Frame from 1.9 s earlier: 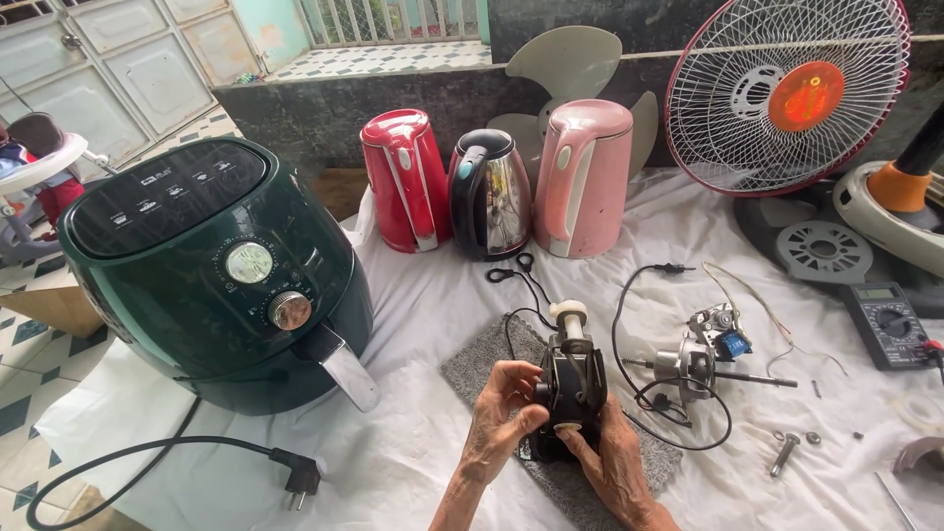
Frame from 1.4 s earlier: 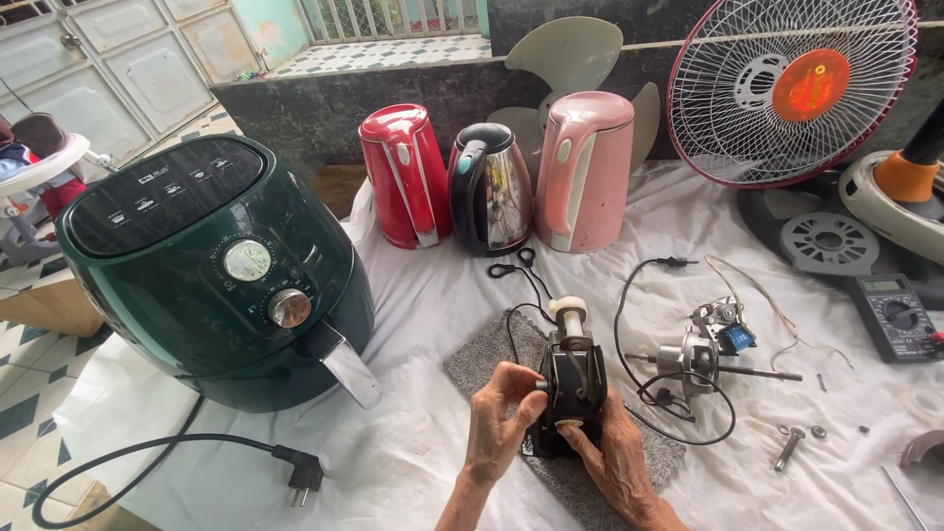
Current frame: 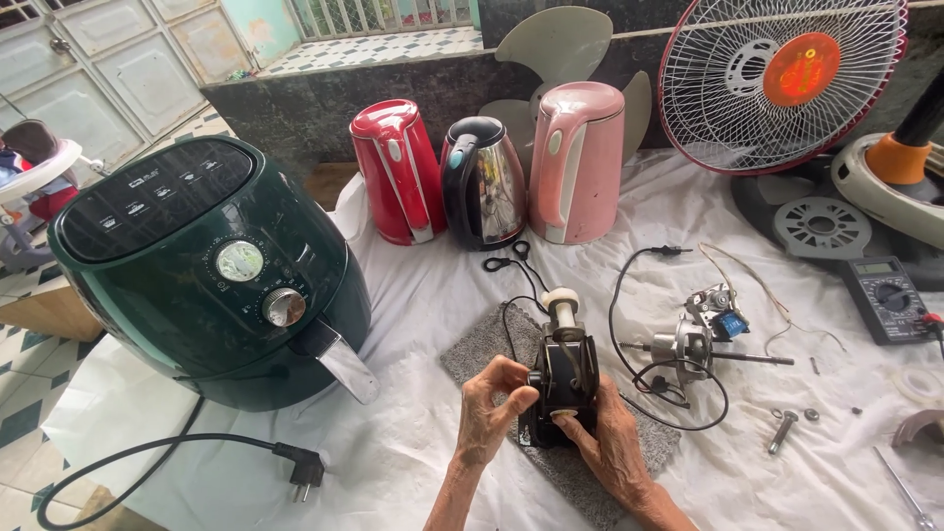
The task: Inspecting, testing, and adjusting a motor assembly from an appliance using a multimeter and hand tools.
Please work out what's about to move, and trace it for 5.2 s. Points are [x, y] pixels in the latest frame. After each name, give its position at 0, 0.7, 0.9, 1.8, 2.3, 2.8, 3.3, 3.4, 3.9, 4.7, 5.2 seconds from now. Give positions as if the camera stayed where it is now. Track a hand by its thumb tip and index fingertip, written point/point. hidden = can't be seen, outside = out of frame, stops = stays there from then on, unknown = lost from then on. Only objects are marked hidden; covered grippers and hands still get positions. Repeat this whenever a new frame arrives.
black motor assembly: [566, 385] [566, 381] [565, 382] [567, 381] [567, 383] [568, 383] [569, 384] [568, 382] [562, 376] [602, 378] [577, 384]
left hand: [530, 388]/[526, 387] [539, 399]/[532, 371] [532, 398]/[523, 361] [537, 402]/[534, 372] [534, 389]/[532, 373] [524, 383]/[522, 387] [540, 405]/[531, 363] [540, 401]/[535, 372] [542, 397]/[536, 369] [540, 403]/[537, 372] [539, 388]/[538, 374]
right hand: [559, 414]/[580, 372] [558, 413]/[580, 372] [559, 413]/[580, 374] [559, 413]/[578, 374] [559, 412]/[578, 377] [560, 414]/[579, 376] [561, 413]/[580, 373] [560, 413]/[578, 374] [568, 416]/[590, 383] [578, 417]/[598, 388] [565, 415]/[585, 376]

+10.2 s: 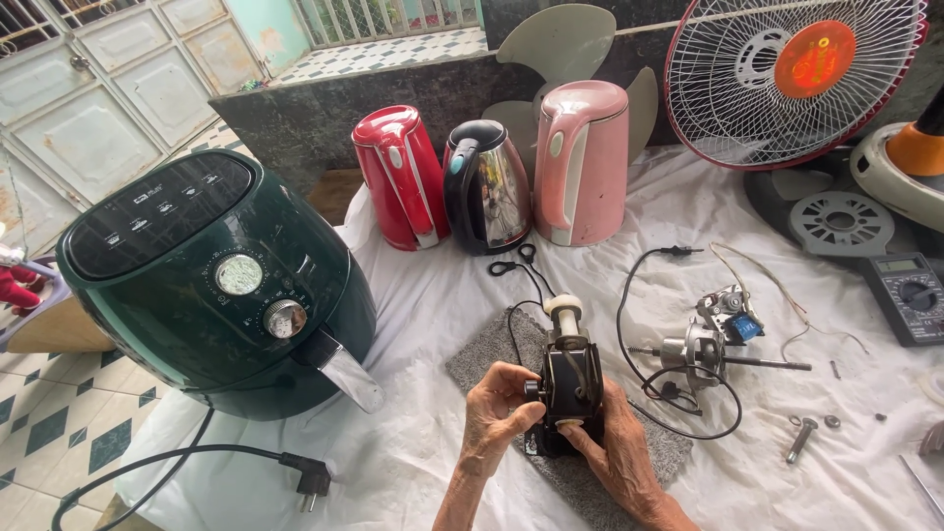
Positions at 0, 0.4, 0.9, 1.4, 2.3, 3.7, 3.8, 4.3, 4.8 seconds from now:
left hand: [541, 402]/[533, 384] [542, 403]/[534, 381] [544, 407]/[534, 382] [547, 408]/[535, 380] [543, 407]/[532, 372] [527, 394]/[533, 389] [527, 409]/[531, 374] [527, 399]/[531, 377] [527, 383]/[528, 392]

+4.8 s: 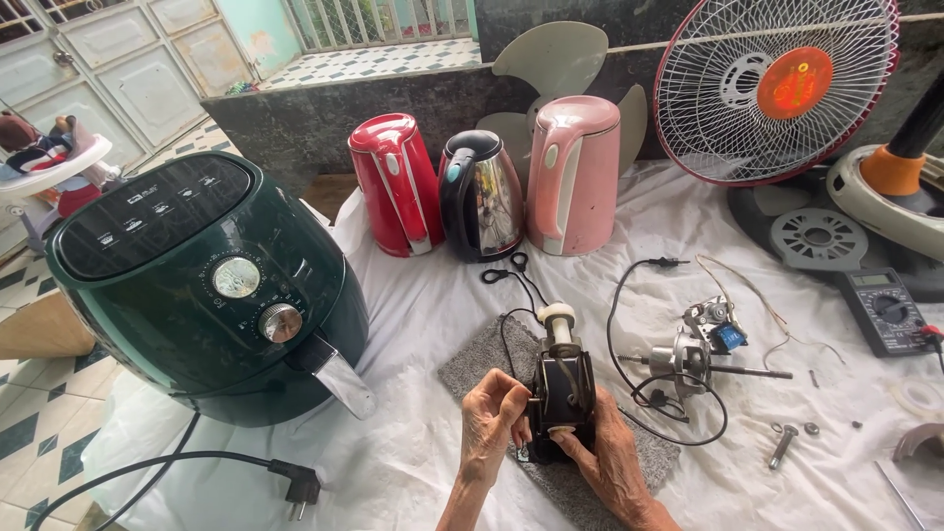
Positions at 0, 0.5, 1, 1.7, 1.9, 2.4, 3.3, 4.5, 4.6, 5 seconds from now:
black motor assembly: [562, 398] [566, 397] [565, 396] [571, 393] [568, 403] [551, 401] [545, 396] [546, 380] stops
black screw knob: [522, 397] [524, 394] [522, 395] [546, 440] [665, 524] [786, 483] [826, 504] stops
forked metal bracket with white collar: [561, 339] [561, 339] [561, 339] [561, 339] [561, 339] [561, 339] [561, 339] [572, 322] [572, 321] [579, 303]
left hand: [524, 391]/[524, 400] [528, 405]/[527, 398] [519, 402]/[528, 379] [583, 485]/[583, 444] outside/[701, 504] outside/[809, 494] [575, 415]/[520, 388] [570, 401]/[533, 368] [570, 402]/[532, 369] [567, 403]/[527, 376]
right hand: [557, 432]/[579, 389] [557, 430]/[576, 391] [557, 429]/[576, 387] [559, 428]/[576, 383] [555, 433]/[575, 374] [558, 432]/[589, 373] [566, 441]/[587, 375] [559, 336]/[566, 290] [563, 330]/[573, 283] [586, 299]/[601, 259]

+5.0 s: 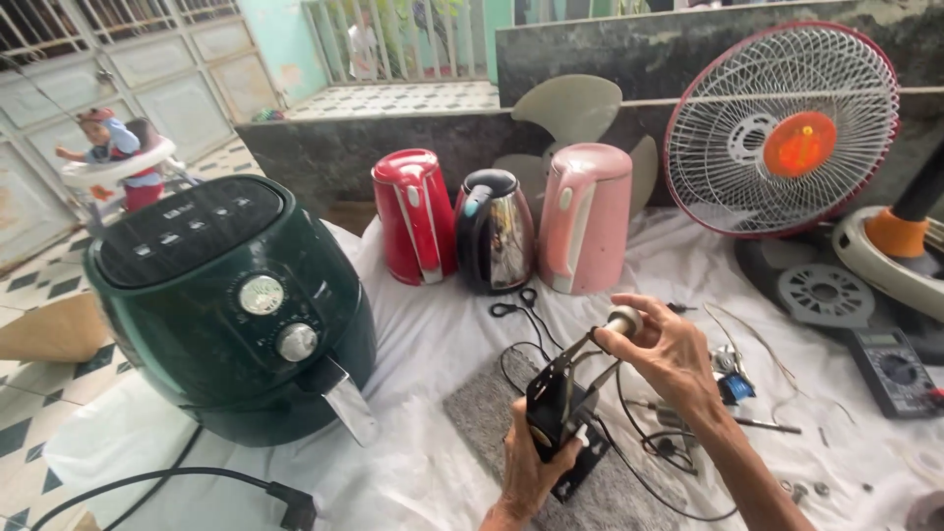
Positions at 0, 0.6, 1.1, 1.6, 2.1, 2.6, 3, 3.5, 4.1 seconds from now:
black motor assembly: [558, 419] [568, 420] [546, 415] [565, 412] [566, 415] [567, 412] [569, 418] [566, 420] [578, 444]
forked metal bracket with white collar: [602, 341] [885, 348] [886, 407] [890, 425] [879, 432] stops
left hand: [580, 443]/[540, 413] [581, 446]/[542, 409] [577, 446]/[536, 414] [583, 439]/[548, 400] [581, 442]/[549, 400] [582, 441]/[550, 398] [578, 448]/[556, 402] [490, 396]/[523, 385] [497, 385]/[515, 377]
right hand: [606, 338]/[621, 300] [869, 342]/[907, 319] [883, 403]/[920, 395] [892, 406]/[914, 400] [897, 413]/[903, 418] [911, 407]/[927, 389] [772, 447]/[748, 407] [549, 448]/[605, 383] [578, 474]/[580, 386]

